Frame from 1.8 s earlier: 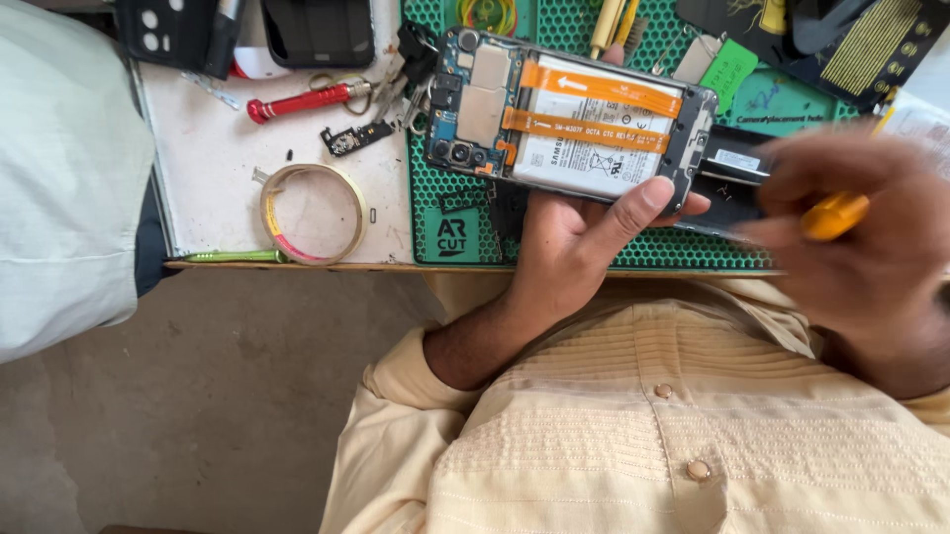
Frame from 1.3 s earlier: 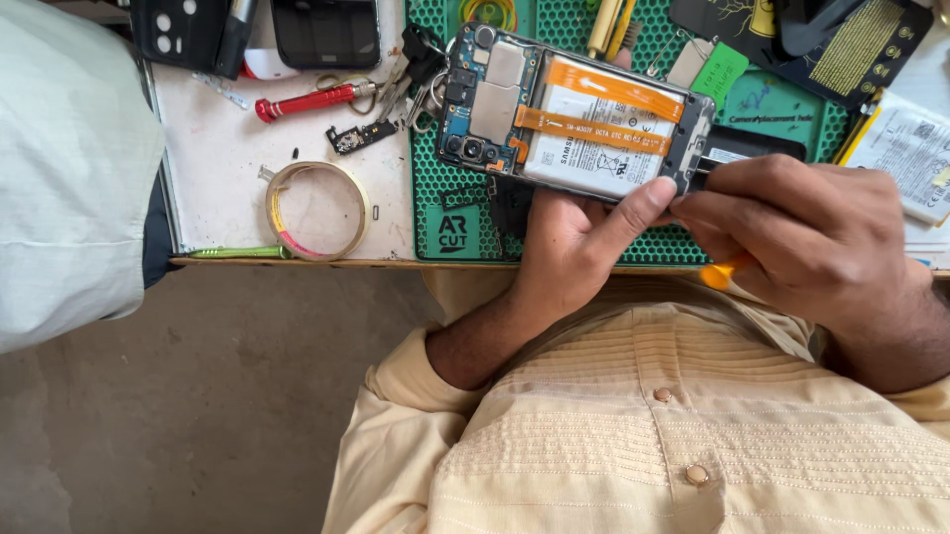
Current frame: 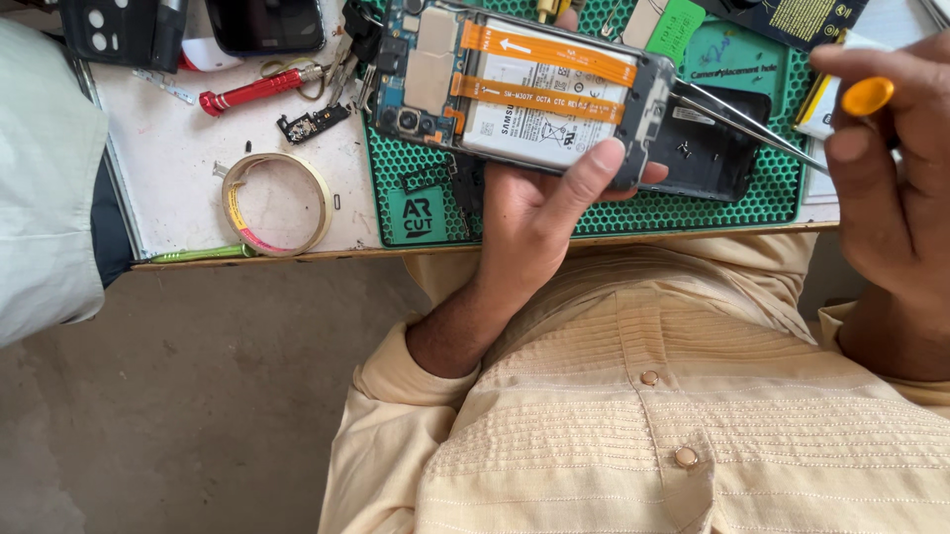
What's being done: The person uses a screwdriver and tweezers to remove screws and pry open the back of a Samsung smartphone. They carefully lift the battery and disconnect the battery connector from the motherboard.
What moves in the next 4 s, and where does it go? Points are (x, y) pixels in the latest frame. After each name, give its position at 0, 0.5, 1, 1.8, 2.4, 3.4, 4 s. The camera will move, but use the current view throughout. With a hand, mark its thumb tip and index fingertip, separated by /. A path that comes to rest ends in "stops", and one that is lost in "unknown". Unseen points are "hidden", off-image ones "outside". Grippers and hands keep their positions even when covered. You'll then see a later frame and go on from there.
opened Samsung smartphone: (520, 92) (529, 152) (507, 191) (474, 189) (465, 174) (359, 112) (332, 134)
orange screwdriver: (867, 101) (775, 200) (697, 251) (662, 283) (616, 303) (493, 264) (474, 273)
left hand: (606, 156)/(616, 129) (592, 202)/(581, 123) (569, 233)/(564, 174) (534, 235)/(525, 169) (523, 230)/(524, 175) (421, 192)/(395, 75) (396, 201)/(393, 89)
right hand: (833, 138)/(828, 80) (744, 193)/(766, 165) (673, 246)/(738, 239) (614, 250)/(615, 254) (574, 301)/(629, 295) (544, 293)/(511, 215) (496, 303)/(440, 272)

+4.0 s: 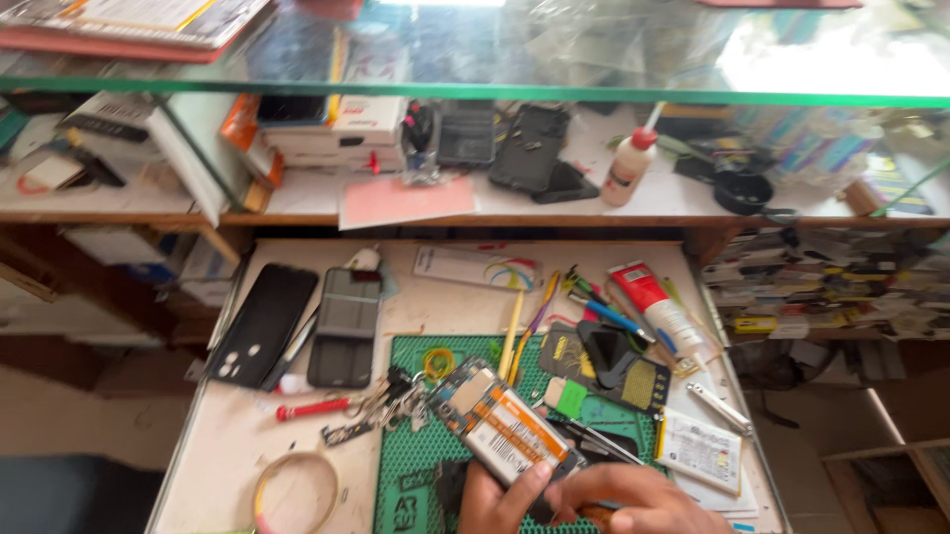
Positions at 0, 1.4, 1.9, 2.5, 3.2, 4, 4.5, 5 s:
right hand: (620, 516)/(572, 512) (566, 518)/(610, 499) (579, 529)/(604, 496) (564, 521)/(600, 492) (582, 533)/(603, 508) (572, 530)/(601, 505) (569, 532)/(603, 503) (563, 532)/(606, 507)

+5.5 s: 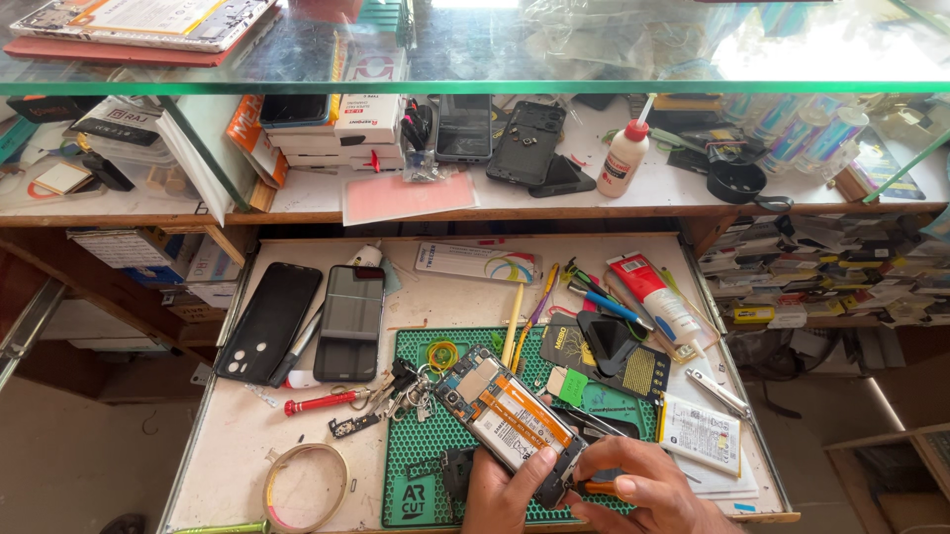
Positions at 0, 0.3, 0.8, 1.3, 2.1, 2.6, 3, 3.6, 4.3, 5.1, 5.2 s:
orange screwdriver: (600, 487) (590, 492) (590, 489) (589, 485) (589, 483) (587, 480) (588, 482) (586, 490) (583, 494) (576, 490) (576, 490)
left hand: (547, 450)/(539, 404) (539, 454)/(531, 407) (537, 451)/(530, 404) (535, 448)/(528, 402) (535, 446)/(527, 400) (537, 447)/(531, 400) (538, 447)/(528, 401) (535, 453)/(526, 405) (531, 456)/(521, 409) stops
right hand: (574, 503)/(614, 470) (568, 507)/(603, 472) (568, 508)/(605, 470) (566, 502)/(604, 465) (565, 502)/(605, 462) (564, 500)/(602, 465) (564, 500)/(603, 465) (563, 507)/(600, 474) (559, 512)/(596, 481) (553, 505)/(588, 473) (552, 507)/(586, 475)

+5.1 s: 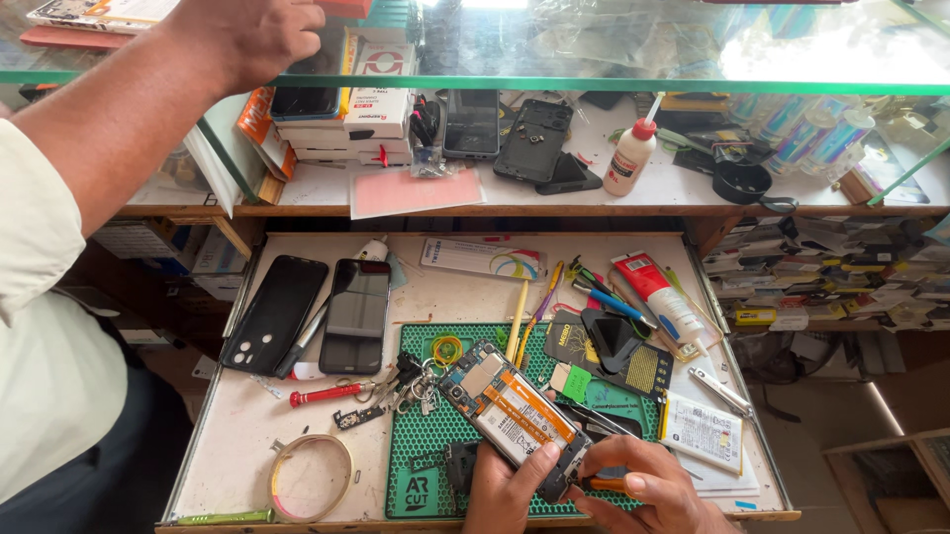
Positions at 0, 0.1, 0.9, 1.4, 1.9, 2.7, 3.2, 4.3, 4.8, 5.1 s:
opened Samsung smartphone: (514, 415) (514, 415) (515, 416) (510, 417) (511, 418) (532, 481) (535, 517) (530, 517) stops
orange screwdriver: (606, 484) (606, 484) (603, 481) (598, 483) (602, 478) outside outside outside stops
left hand: (550, 446)/(540, 397) (550, 446)/(541, 398) (551, 445)/(542, 401) (546, 444)/(536, 399) (549, 445)/(537, 400) (568, 520)/(574, 467) outside/(575, 496) outside/(567, 501) stops
right hand: (579, 499)/(622, 466) (578, 501)/(620, 468) (577, 498)/(620, 467) (573, 499)/(613, 466) (574, 502)/(622, 469) outside outside outside stops

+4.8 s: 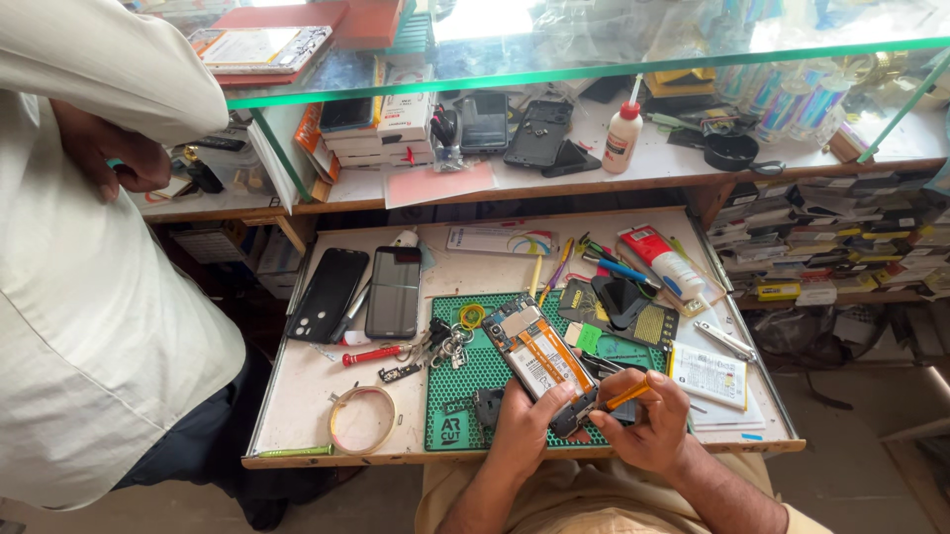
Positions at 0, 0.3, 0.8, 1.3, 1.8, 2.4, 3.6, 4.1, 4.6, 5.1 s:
left hand: (568, 384)/(573, 353) (567, 384)/(572, 353) (567, 386)/(572, 356) (566, 387)/(572, 357) (564, 388)/(570, 359) (563, 391)/(571, 360) (558, 404)/(566, 373) stops

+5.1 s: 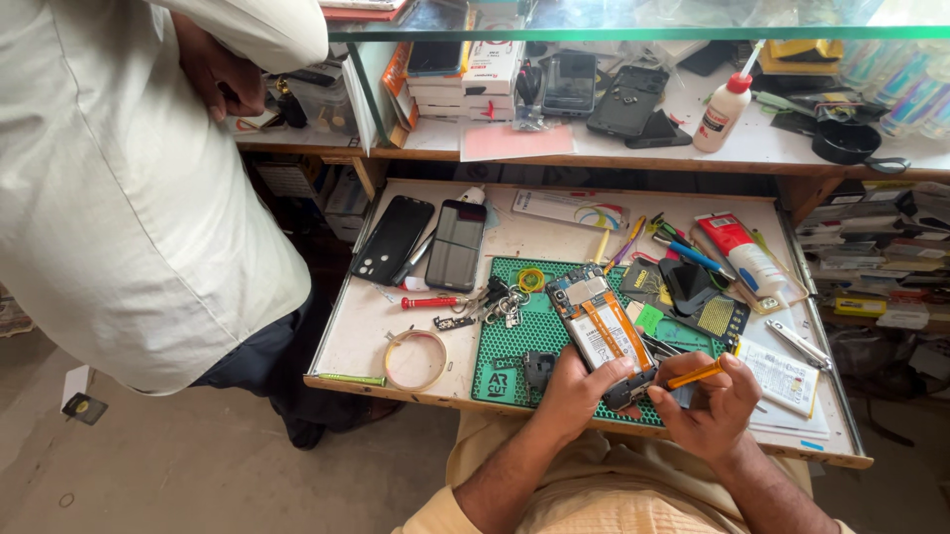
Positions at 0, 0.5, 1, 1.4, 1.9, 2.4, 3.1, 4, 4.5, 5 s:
opened Samsung smartphone: (601, 334) (600, 333) (597, 329) (597, 331) (596, 318) (580, 288) (582, 287) (584, 296) (586, 294) (560, 287)
orange screwdriver: (690, 377) (687, 377) (680, 374) (680, 376) (674, 358) (665, 296) (703, 295) (645, 354) (641, 352) (690, 328)
metal tweezers: (665, 347) (665, 347) (665, 347) (665, 347) (665, 347) (665, 347) (665, 347) hidden hidden (656, 318)
left hand: (626, 361)/(633, 332) (624, 360)/(632, 329) (623, 355)/(630, 328) (623, 356)/(631, 330) (618, 341)/(620, 319) (606, 320)/(621, 313) (607, 317)/(621, 311) (617, 334)/(623, 322) (617, 332)/(620, 311) (586, 314)/(587, 285)
right hand: (653, 389)/(719, 360) (651, 388)/(720, 356) (647, 386)/(713, 354) (647, 388)/(713, 358) (652, 356)/(681, 329) (644, 316)/(677, 272) (674, 310)/(688, 271) (664, 364)/(645, 335) (658, 362)/(648, 333) (680, 343)/(680, 318)

